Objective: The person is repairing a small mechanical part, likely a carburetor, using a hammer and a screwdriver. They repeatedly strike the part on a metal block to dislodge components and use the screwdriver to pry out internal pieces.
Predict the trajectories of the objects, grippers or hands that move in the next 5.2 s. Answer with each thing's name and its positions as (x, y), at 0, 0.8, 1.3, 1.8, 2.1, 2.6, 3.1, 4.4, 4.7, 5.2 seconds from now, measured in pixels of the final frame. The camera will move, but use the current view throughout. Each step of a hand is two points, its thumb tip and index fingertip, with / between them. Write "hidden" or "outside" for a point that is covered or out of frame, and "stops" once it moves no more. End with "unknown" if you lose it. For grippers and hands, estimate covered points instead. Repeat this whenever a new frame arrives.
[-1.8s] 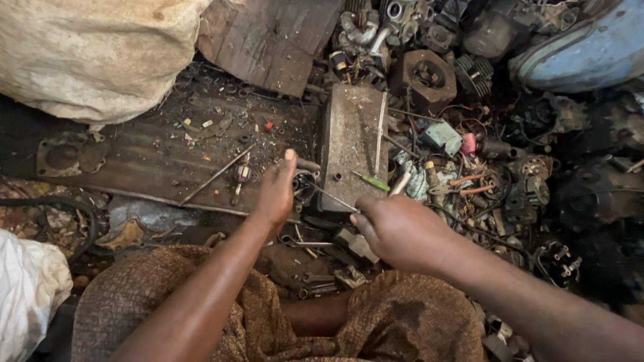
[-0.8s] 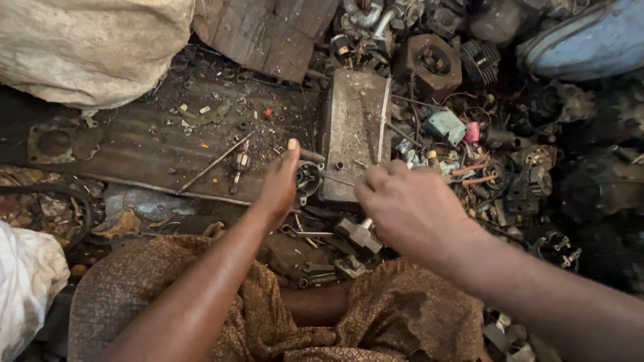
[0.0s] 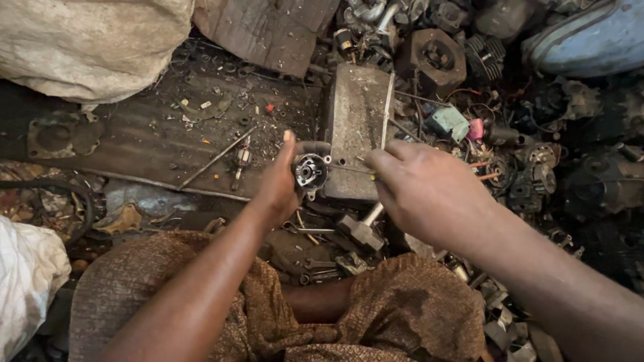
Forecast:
small round metal housing: (310, 173) (307, 167) (307, 167) (308, 165) (308, 165) (309, 164) (310, 164) (294, 168) (295, 167) (290, 163)
yellow and black screwdriver: (373, 176) (378, 207) (376, 209) (373, 213) (372, 211) (371, 212) (371, 212) (344, 212) (342, 210) (342, 202)
left hand: (287, 135)/(324, 149) (277, 127)/(317, 141) (279, 125)/(320, 139) (280, 128)/(320, 141) (281, 129)/(319, 140) (283, 129)/(321, 140) (286, 141)/(318, 140) (277, 156)/(296, 150) (278, 153)/(295, 146) (272, 150)/(290, 142)
right hand: (380, 184)/(375, 165) (390, 225)/(386, 197) (385, 226)/(380, 198) (380, 228)/(382, 202) (380, 228)/(385, 206) (380, 224)/(386, 204) (379, 214)/(380, 201) (368, 234)/(351, 204) (360, 241)/(346, 202) (358, 228)/(349, 201)

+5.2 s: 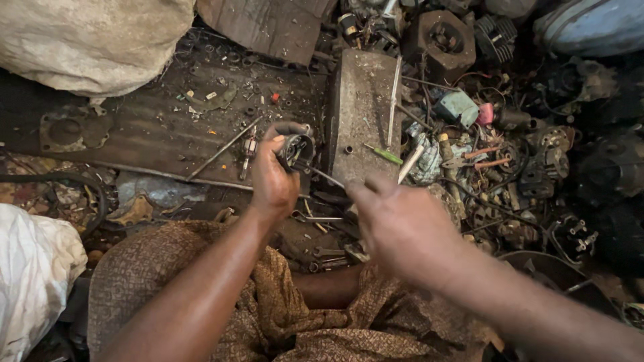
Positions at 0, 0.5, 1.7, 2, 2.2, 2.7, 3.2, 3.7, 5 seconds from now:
yellow and black screwdriver: (350, 189) (344, 185) (363, 166) (361, 168) (363, 165) (367, 180) (374, 180) (372, 179) (368, 181)
left hand: (279, 139)/(296, 131) (274, 135)/(290, 126) (273, 130)/(289, 123) (272, 130)/(287, 120) (272, 130)/(288, 121) (279, 136)/(298, 127) (284, 137)/(301, 127) (286, 135)/(303, 130) (280, 136)/(298, 126)
right hand: (367, 214)/(357, 188) (370, 217)/(337, 180) (395, 171)/(405, 136) (380, 185)/(394, 155) (388, 173)/(404, 148) (389, 197)/(403, 168) (403, 192)/(413, 180) (393, 198)/(414, 154) (395, 197)/(412, 180)

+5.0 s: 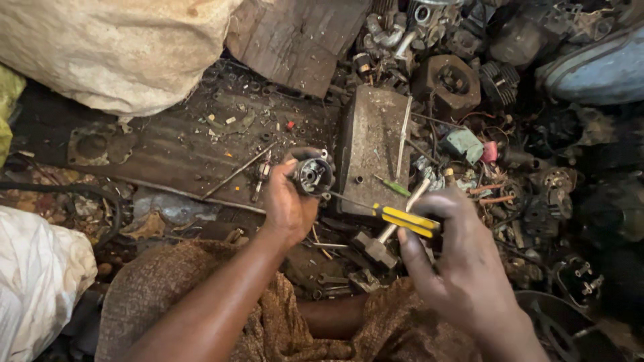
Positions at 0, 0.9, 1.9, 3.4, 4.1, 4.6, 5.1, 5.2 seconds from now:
small round metal housing: (313, 175) (321, 181) (320, 179) (322, 179) (328, 179) (320, 172) (321, 178) (321, 178)
yellow and black screwdriver: (381, 211) (389, 219) (388, 212) (401, 197) (345, 193) (366, 192) (431, 199) (437, 197)
left hand: (295, 162)/(313, 154) (301, 166)/(321, 161) (302, 164)/(322, 158) (303, 163)/(322, 156) (315, 173)/(333, 163) (302, 159)/(320, 155) (298, 152)/(324, 156) (299, 152)/(324, 158)
right hand: (407, 228)/(424, 213) (417, 228)/(438, 200) (413, 219)/(427, 194) (422, 210)/(447, 185) (333, 197)/(338, 184) (347, 193)/(348, 187) (473, 168)/(457, 166) (480, 166)/(465, 165)

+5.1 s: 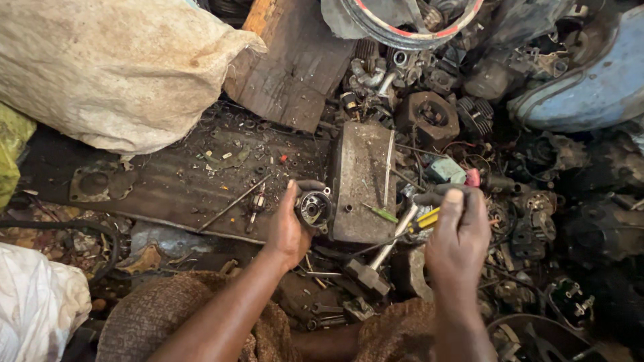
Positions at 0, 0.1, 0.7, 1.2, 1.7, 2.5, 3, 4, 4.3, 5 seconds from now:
yellow and black screwdriver: (416, 224) (421, 222) (388, 213) (382, 224) (384, 227) (387, 226) (390, 220) stops
left hand: (290, 183)/(315, 187) (292, 184)/(316, 188) (298, 187)/(321, 191) (295, 184)/(316, 185) (297, 186)/(307, 185) (301, 187)/(325, 194) stops
right hand: (451, 194)/(438, 192) (457, 192)/(445, 191) (418, 203)/(415, 200) (389, 232)/(397, 222) (394, 227)/(400, 228) (396, 224)/(405, 233) (402, 215)/(413, 224) (397, 216)/(410, 225) (398, 215)/(411, 225) (400, 216)/(410, 219)

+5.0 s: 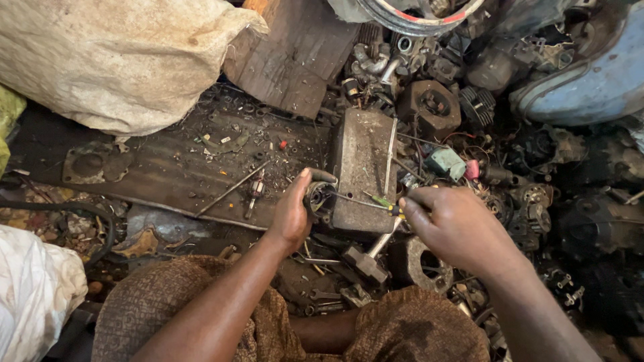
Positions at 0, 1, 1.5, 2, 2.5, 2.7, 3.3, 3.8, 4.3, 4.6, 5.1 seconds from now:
small round metal housing: (320, 197) (320, 197) (320, 197) (320, 197) (317, 201) (315, 204) (319, 210) (318, 207) (318, 212) (316, 213) (317, 207)
yellow and black screwdriver: (392, 209) (391, 208) (390, 208) (390, 208) (382, 208) (378, 214) (384, 214) (379, 216) (375, 219) (374, 219) (369, 208)
left hand: (305, 172)/(329, 181) (305, 173)/(329, 179) (305, 173)/(327, 180) (305, 173)/(329, 181) (303, 182)/(317, 178) (305, 183)/(323, 185) (311, 188)/(329, 197) (308, 184)/(329, 193) (313, 192)/(326, 195) (310, 193)/(325, 199) (306, 185)/(325, 189)
right hand: (402, 205)/(411, 208) (399, 205)/(411, 205) (399, 206)/(409, 205) (397, 205)/(409, 211) (383, 210)/(397, 215) (374, 220)/(394, 223) (403, 233)/(371, 208) (380, 221)/(391, 216) (390, 229)/(368, 203) (399, 243)/(361, 219) (369, 218)/(364, 195)

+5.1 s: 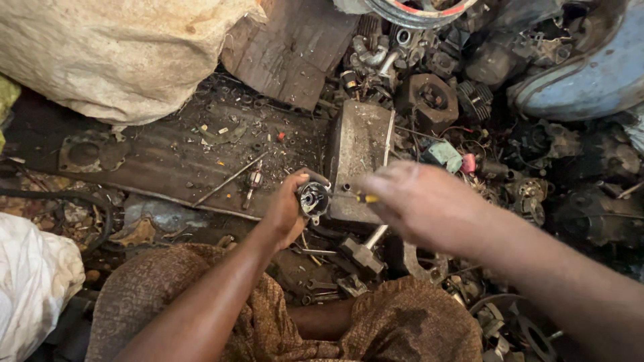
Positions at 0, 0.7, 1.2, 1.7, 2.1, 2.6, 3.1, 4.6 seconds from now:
yellow and black screwdriver: (366, 198) (370, 180) (366, 178) (369, 183) (370, 177) (369, 179) (372, 185) (372, 186)
right hand: (366, 208)/(362, 186) (380, 189)/(395, 159) (377, 176)/(390, 148) (368, 172)/(397, 131) (385, 178)/(405, 140) (380, 178)/(406, 120) (392, 180)/(409, 141) (388, 184)/(412, 140)

